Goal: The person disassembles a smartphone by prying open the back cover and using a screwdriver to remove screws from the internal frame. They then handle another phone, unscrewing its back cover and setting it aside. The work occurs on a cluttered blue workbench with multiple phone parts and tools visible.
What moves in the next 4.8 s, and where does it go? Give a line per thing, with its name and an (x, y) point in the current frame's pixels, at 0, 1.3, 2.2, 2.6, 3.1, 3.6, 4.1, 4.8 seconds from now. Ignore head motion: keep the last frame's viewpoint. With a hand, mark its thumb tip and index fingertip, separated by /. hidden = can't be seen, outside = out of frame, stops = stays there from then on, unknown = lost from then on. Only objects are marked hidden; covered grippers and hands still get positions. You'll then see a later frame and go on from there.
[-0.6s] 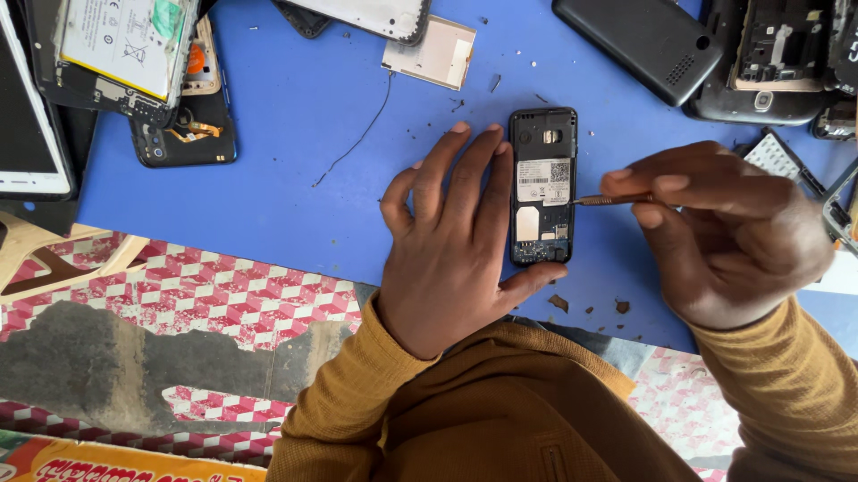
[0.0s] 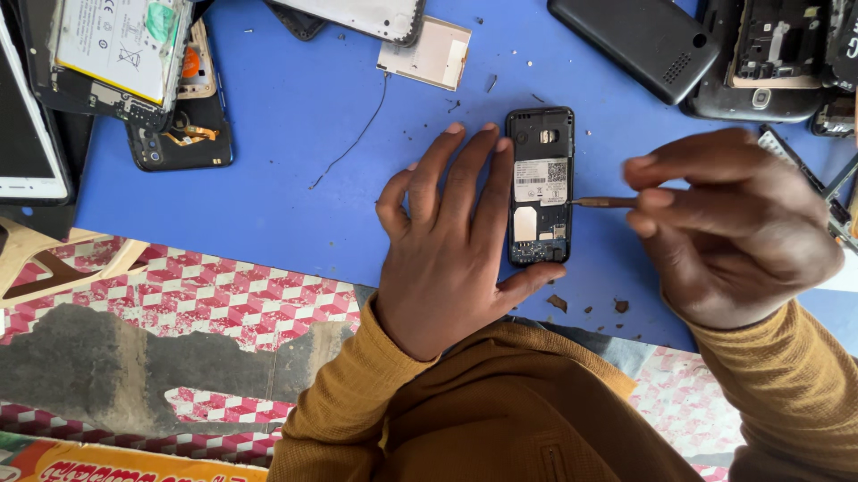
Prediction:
black keypad phone without back cover: (540, 186) (543, 182) (542, 178) (539, 176) (536, 164) (541, 175) (533, 167) (528, 165)
small copper-colored screwdriver: (630, 202) (627, 182) (620, 188) (618, 188) (667, 174) (661, 163) (680, 168) (676, 106)
left hand: (569, 268)/(498, 151) (567, 270)/(536, 168) (538, 226)/(536, 165) (559, 257)/(542, 175) (535, 246)/(535, 188) (549, 260)/(538, 206) (499, 225)/(483, 137) (476, 209)/(471, 145)
right hand: (633, 209)/(655, 202) (620, 186)/(651, 137) (578, 214)/(596, 175) (577, 213)/(592, 169) (617, 180)/(627, 153) (579, 197)/(566, 145) (613, 165)/(597, 148) (641, 119)/(697, 110)

